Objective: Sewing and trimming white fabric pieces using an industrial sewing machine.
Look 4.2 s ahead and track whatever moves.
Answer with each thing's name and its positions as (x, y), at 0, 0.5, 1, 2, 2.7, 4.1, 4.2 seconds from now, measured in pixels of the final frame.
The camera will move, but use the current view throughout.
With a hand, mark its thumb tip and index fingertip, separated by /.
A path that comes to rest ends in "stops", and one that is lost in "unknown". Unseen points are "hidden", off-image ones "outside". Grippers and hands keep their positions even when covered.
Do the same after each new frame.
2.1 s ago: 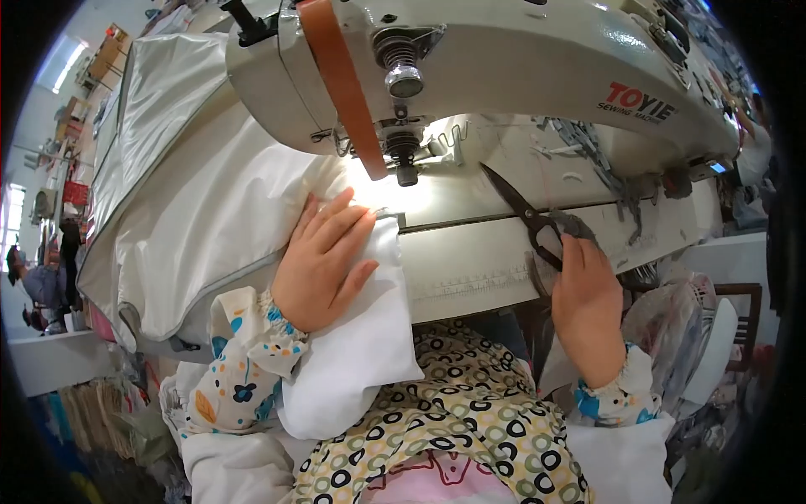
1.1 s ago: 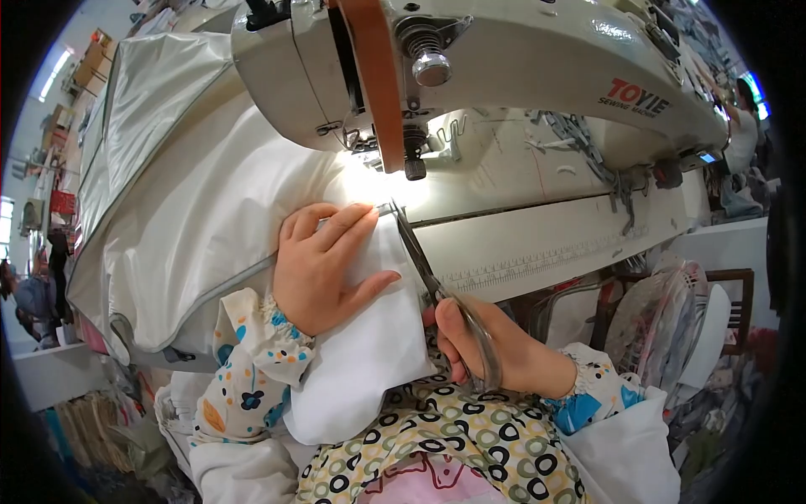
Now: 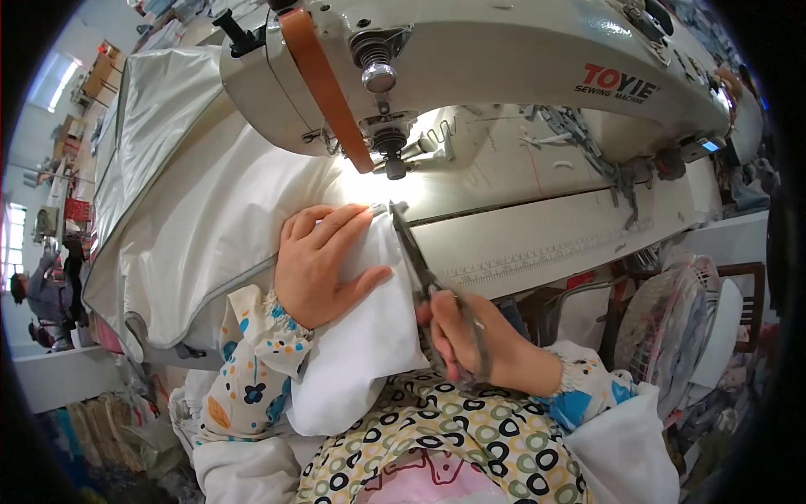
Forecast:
large black scissors: (429, 282) (533, 215) (541, 190) stops
white fabric cover with grey trim: (237, 219) (237, 223) (238, 223) (219, 211) (230, 228) (219, 229) (222, 228)
left hand: (378, 270)/(367, 217) (374, 276)/(367, 219) (349, 248)/(364, 213) (353, 219)/(353, 193) (224, 358)/(224, 351) (336, 278)/(343, 239) (343, 278)/(350, 236)
right hand: (434, 294)/(424, 336) (534, 257)/(549, 237) (413, 294)/(400, 262) (387, 281)/(377, 270) (370, 310)/(363, 288) (383, 351)/(372, 345) (388, 351)/(378, 344)

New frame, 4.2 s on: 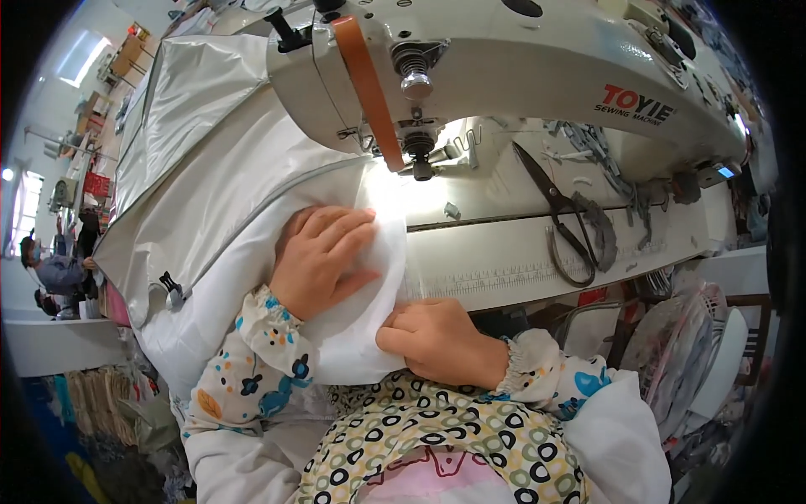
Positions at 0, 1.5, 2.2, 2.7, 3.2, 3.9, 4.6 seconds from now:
white fabric cover with grey trim: (247, 213) (244, 215) (232, 212) (225, 207) (217, 204) (228, 207) (213, 200)
left hand: (360, 273)/(371, 233) (388, 250)/(387, 202) (364, 262)/(389, 241) (373, 235)/(383, 217) (324, 206)/(343, 186) (302, 304)/(308, 252) (295, 285)/(287, 258)
right hand: (397, 348)/(388, 340) (386, 318)/(368, 300) (352, 340)/(328, 317) (339, 313)/(322, 297) (322, 315)/(305, 288) (374, 275)/(386, 213) (367, 313)/(363, 268)

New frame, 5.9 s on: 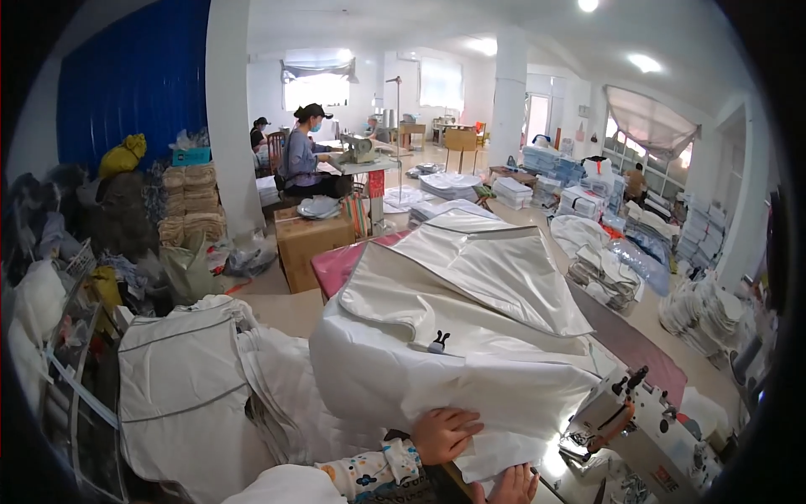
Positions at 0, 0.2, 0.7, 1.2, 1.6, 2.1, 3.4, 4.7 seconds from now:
left hand: (466, 439)/(482, 426) (467, 441)/(483, 427) (463, 443)/(480, 428) (460, 444)/(478, 428) (382, 407)/(382, 323) (293, 373)/(245, 253) (420, 433)/(439, 376) (544, 445)/(534, 455)
right hand: (478, 486)/(513, 469) (479, 487)/(514, 469) (475, 488)/(509, 471) (476, 490)/(508, 475) (525, 465)/(574, 414) (516, 430)/(589, 289) (468, 483)/(533, 362) (470, 464)/(484, 452)

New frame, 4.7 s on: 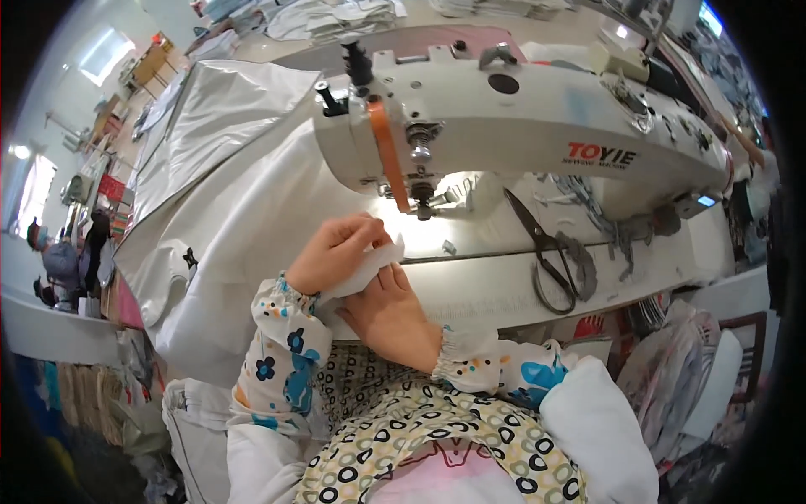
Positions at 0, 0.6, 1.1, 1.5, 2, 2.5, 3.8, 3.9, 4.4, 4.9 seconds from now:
left hand: (381, 229)/(388, 244) (370, 243)/(377, 229) (376, 243)/(380, 232) (388, 256)/(383, 242) (371, 253)/(378, 243) (379, 251)/(384, 245) (368, 248)/(365, 252) (380, 244)/(381, 242) (353, 248)/(356, 242) (361, 245)/(382, 234)
right hand: (348, 313)/(344, 290) (364, 307)/(364, 283) (333, 329)/(335, 303) (324, 332)/(333, 314) (315, 326)/(331, 315) (315, 337)/(321, 323) (295, 327)/(288, 309) (302, 336)/(298, 321) (292, 333)/(296, 320) (294, 338)/(291, 331)

